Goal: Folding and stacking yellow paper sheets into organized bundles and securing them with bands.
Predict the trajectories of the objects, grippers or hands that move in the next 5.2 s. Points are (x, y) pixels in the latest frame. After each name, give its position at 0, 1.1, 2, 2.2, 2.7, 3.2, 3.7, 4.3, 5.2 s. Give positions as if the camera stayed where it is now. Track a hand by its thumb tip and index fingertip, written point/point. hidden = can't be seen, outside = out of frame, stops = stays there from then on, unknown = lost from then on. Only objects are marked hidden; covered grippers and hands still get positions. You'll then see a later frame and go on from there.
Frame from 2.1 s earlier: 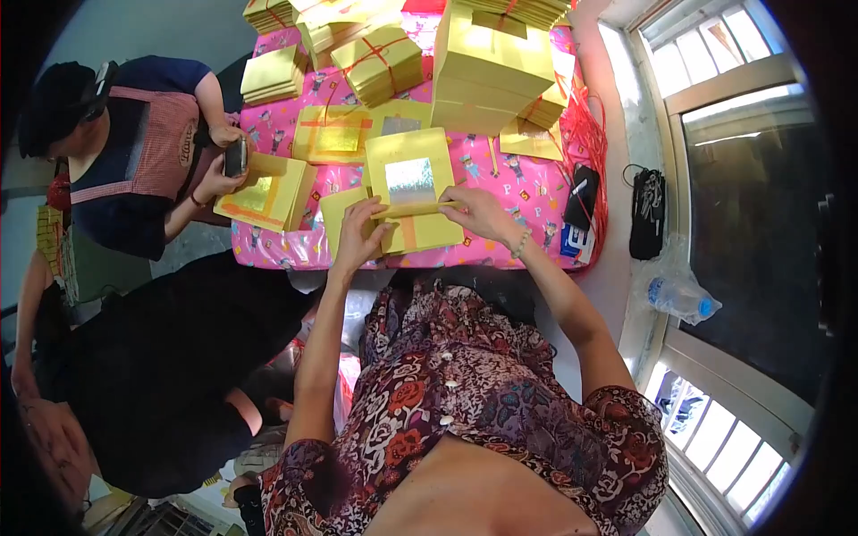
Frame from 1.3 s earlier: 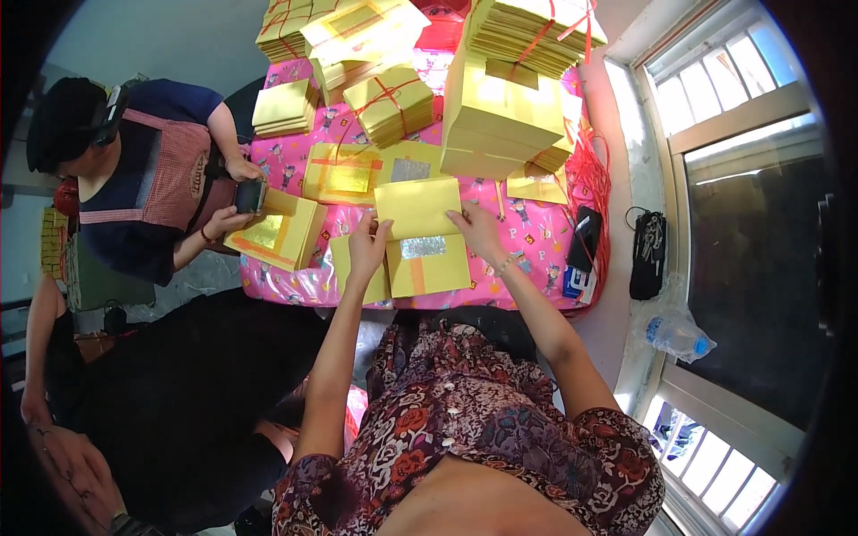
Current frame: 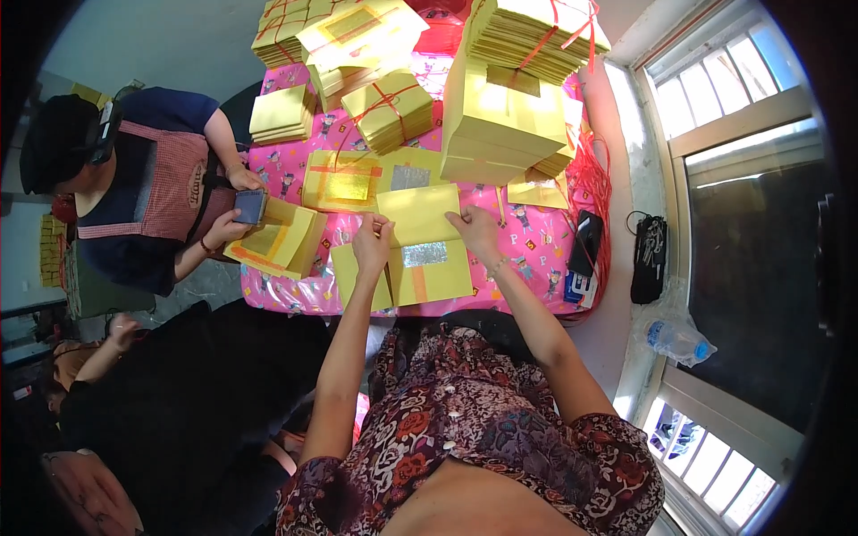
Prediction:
yellow paper sheets with silver foil square: (420, 214) (422, 211) (419, 213) (420, 214) (418, 209) (462, 212) (504, 237) (514, 240) (514, 240)
yellow paper sheets with silver foil square: (428, 265) (428, 265) (428, 265) (428, 265) (428, 265) (428, 265) (428, 265) (428, 250) (426, 245)
left hand: (391, 222)/(382, 221) (415, 235)/(400, 217) (396, 242)/(391, 226) (396, 242)/(391, 226) (390, 231)/(376, 225) (416, 240)/(404, 223) (396, 269)/(394, 261) (417, 302)/(413, 281) (414, 291)/(410, 288)
right hand: (447, 215)/(460, 222) (431, 239)/(439, 233) (426, 244)/(437, 238) (426, 245)/(437, 237) (426, 244)/(429, 224) (495, 220)/(495, 211) (530, 239)/(544, 228) (460, 294)/(460, 278) (457, 284)/(461, 278)

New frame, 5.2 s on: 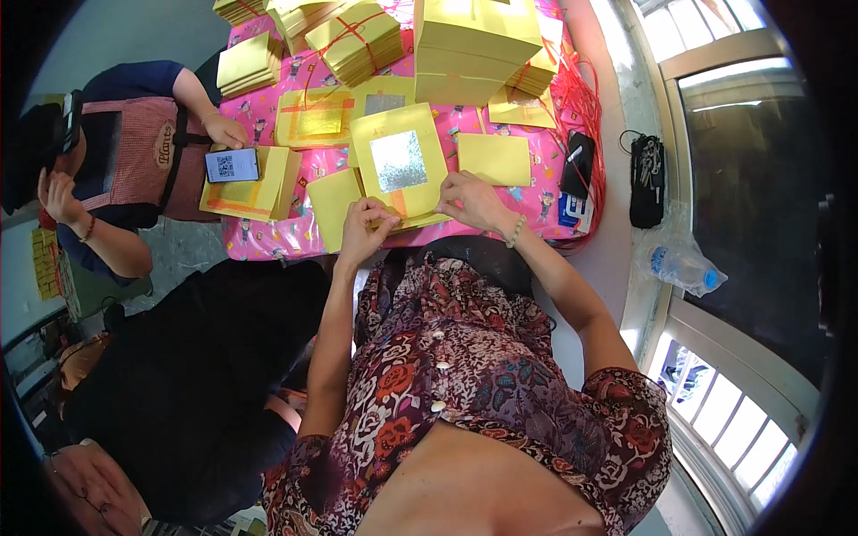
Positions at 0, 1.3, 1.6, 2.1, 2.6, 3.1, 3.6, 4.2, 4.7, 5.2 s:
yellow paper sheets with silver foil square: (399, 163) (391, 132) stops
left hand: (396, 222)/(391, 219) (371, 160)/(363, 157) (371, 154)/(359, 153) (369, 153)/(356, 151) (370, 152)/(355, 151) (372, 152)/(352, 152) (384, 154)/(376, 145) (396, 161)/(378, 145) (384, 169)/(374, 150) (379, 171)/(371, 152)
right hand: (441, 210)/(445, 204) (429, 148)/(440, 147) (427, 140)/(445, 149) (427, 138)/(443, 148) (426, 137)/(443, 148) (426, 138)/(443, 147) (427, 137)/(441, 144) (414, 162)/(422, 156) (406, 166)/(420, 159) (401, 171)/(419, 160)

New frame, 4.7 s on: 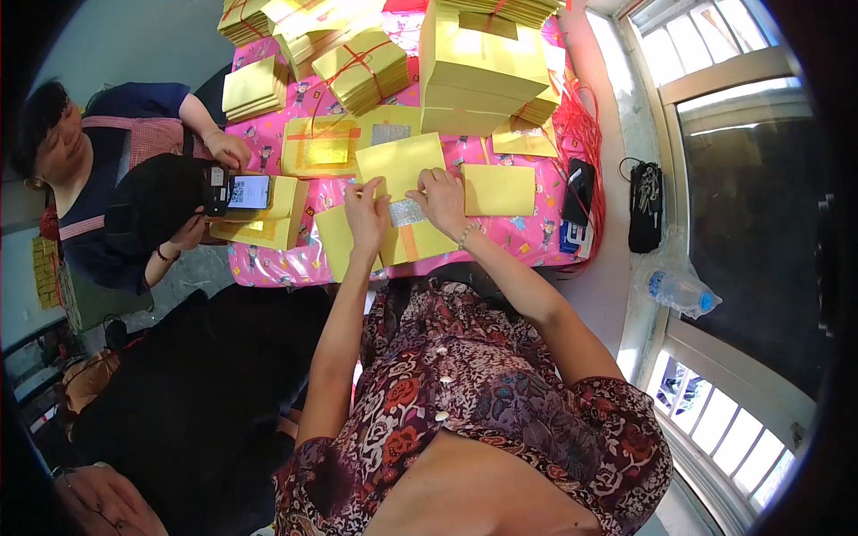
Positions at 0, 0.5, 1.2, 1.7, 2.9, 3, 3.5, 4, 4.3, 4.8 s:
yellow paper sheets with silver foil square: (401, 166) (401, 165) (397, 167) (481, 170) (500, 187) stops
yellow paper sheets with silver foil square: (413, 225) (413, 225) (413, 225) (413, 225) (413, 225) (413, 225) (411, 200) (413, 203) (413, 198) (405, 193)
left hand: (388, 197)/(379, 179) (384, 200)/(376, 181) (368, 191)/(353, 186) (407, 208)/(393, 189) (405, 262)/(401, 238) (405, 261)/(401, 241) (403, 254)/(399, 247) (403, 251)/(399, 248) (403, 248)/(399, 245) (398, 244)/(391, 226)
right hand: (411, 195)/(424, 189) (405, 200)/(423, 189) (415, 197)/(423, 165) (511, 185)/(510, 178) (445, 251)/(441, 234) (446, 251)/(441, 233) (443, 245)/(448, 239) (442, 244)/(448, 238) (441, 242)/(448, 236) (445, 226)/(443, 218)

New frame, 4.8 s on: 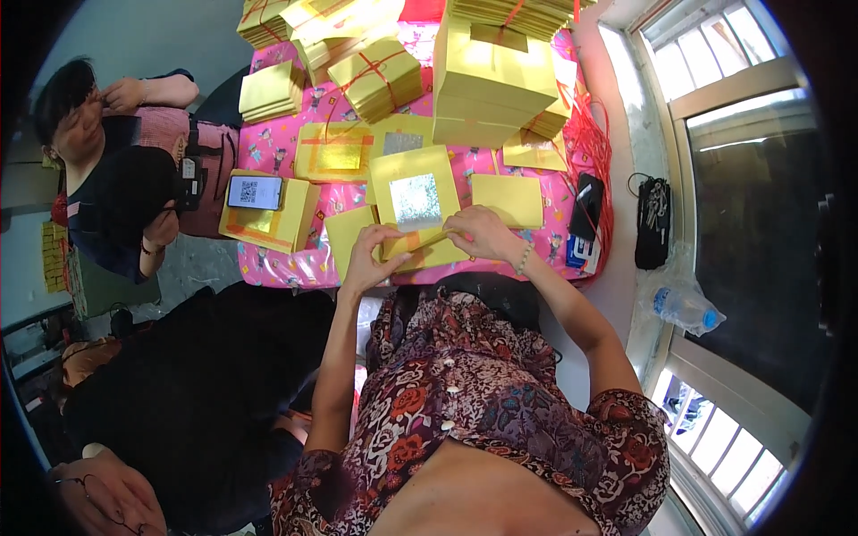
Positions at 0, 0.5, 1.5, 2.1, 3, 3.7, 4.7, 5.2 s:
yellow paper sheets with silver foil square: (416, 201) (406, 176) (410, 175) (412, 174) (415, 172) (414, 175) (409, 172) (462, 177)
left hand: (406, 254)/(400, 235) (384, 194)/(381, 185) (388, 186)/(371, 185) (386, 180)/(367, 174) (415, 198)/(396, 180) (394, 207)/(382, 189) (378, 196)/(364, 193) (415, 205)/(404, 193)
right hand: (453, 237)/(451, 229) (441, 174)/(443, 168) (438, 174)/(456, 183) (438, 171)/(454, 177) (431, 202)/(438, 195) (424, 205)/(434, 200) (426, 207)/(427, 186) (490, 186)/(494, 175)

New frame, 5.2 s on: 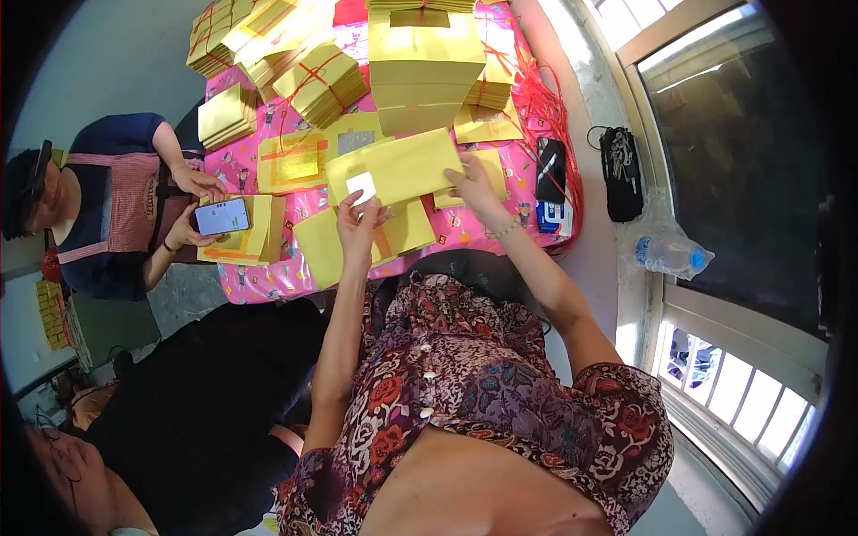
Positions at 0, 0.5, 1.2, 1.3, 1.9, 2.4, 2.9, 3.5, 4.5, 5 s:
yellow paper sheets with silver foil square: (413, 165) (468, 176) stops
yellow paper sheets with silver foil square: (394, 221) (394, 221) (394, 221) (394, 221) (362, 202) (360, 201) (361, 204) (355, 199) (350, 167) (353, 165)
left hand: (374, 201)/(362, 192) (370, 221)/(368, 216) (367, 228)/(363, 222) (374, 238)/(365, 230) (380, 264)/(373, 247) (378, 256)/(372, 253) (377, 256)/(371, 253) (372, 250)/(368, 247) (349, 186)/(340, 190) (349, 184)/(335, 187)
right hand: (445, 169)/(449, 158) (492, 186)/(500, 174) (493, 178)/(501, 162) (467, 193)/(470, 176) (426, 247)/(425, 232) (421, 238)/(425, 233) (421, 239)/(424, 234) (423, 232)/(419, 223) (400, 166)/(417, 169) (400, 165)/(416, 169)

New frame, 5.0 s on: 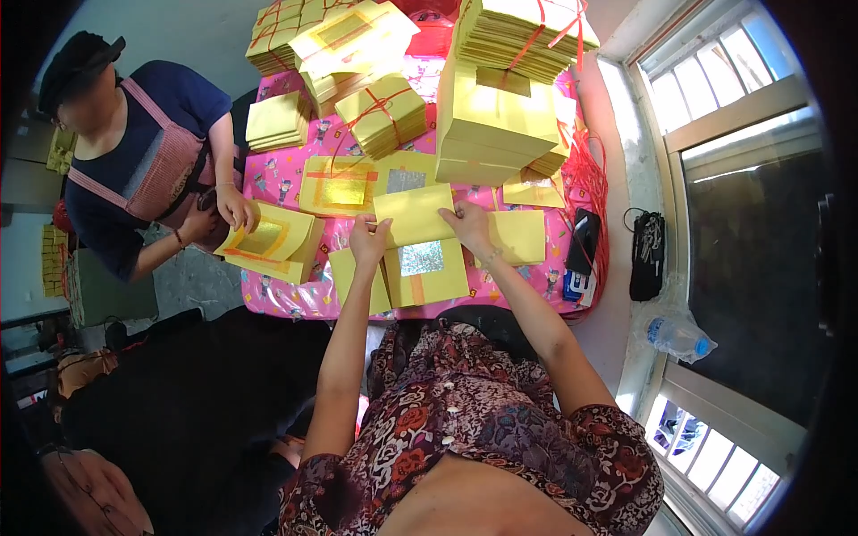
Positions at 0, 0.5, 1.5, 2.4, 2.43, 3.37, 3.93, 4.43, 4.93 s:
yellow paper sheets with silver foil square: (414, 214) (415, 214) (416, 209) (416, 214) (416, 213) (418, 209) (506, 226) (506, 233) (510, 232)
left hand: (387, 220)/(373, 219) (392, 223)/(374, 220) (416, 234)/(400, 216) (401, 244)/(392, 240) (400, 244)/(391, 240) (386, 233)/(374, 226) (424, 255)/(422, 246) (408, 267)/(407, 263) (420, 303)/(414, 281)
right hand: (441, 212)/(455, 219) (441, 210)/(456, 216) (429, 240)/(435, 233) (423, 241)/(433, 235) (423, 242)/(433, 235) (445, 231)/(461, 207) (532, 242)/(537, 232) (534, 247)/(547, 238) (458, 295)/(456, 278)

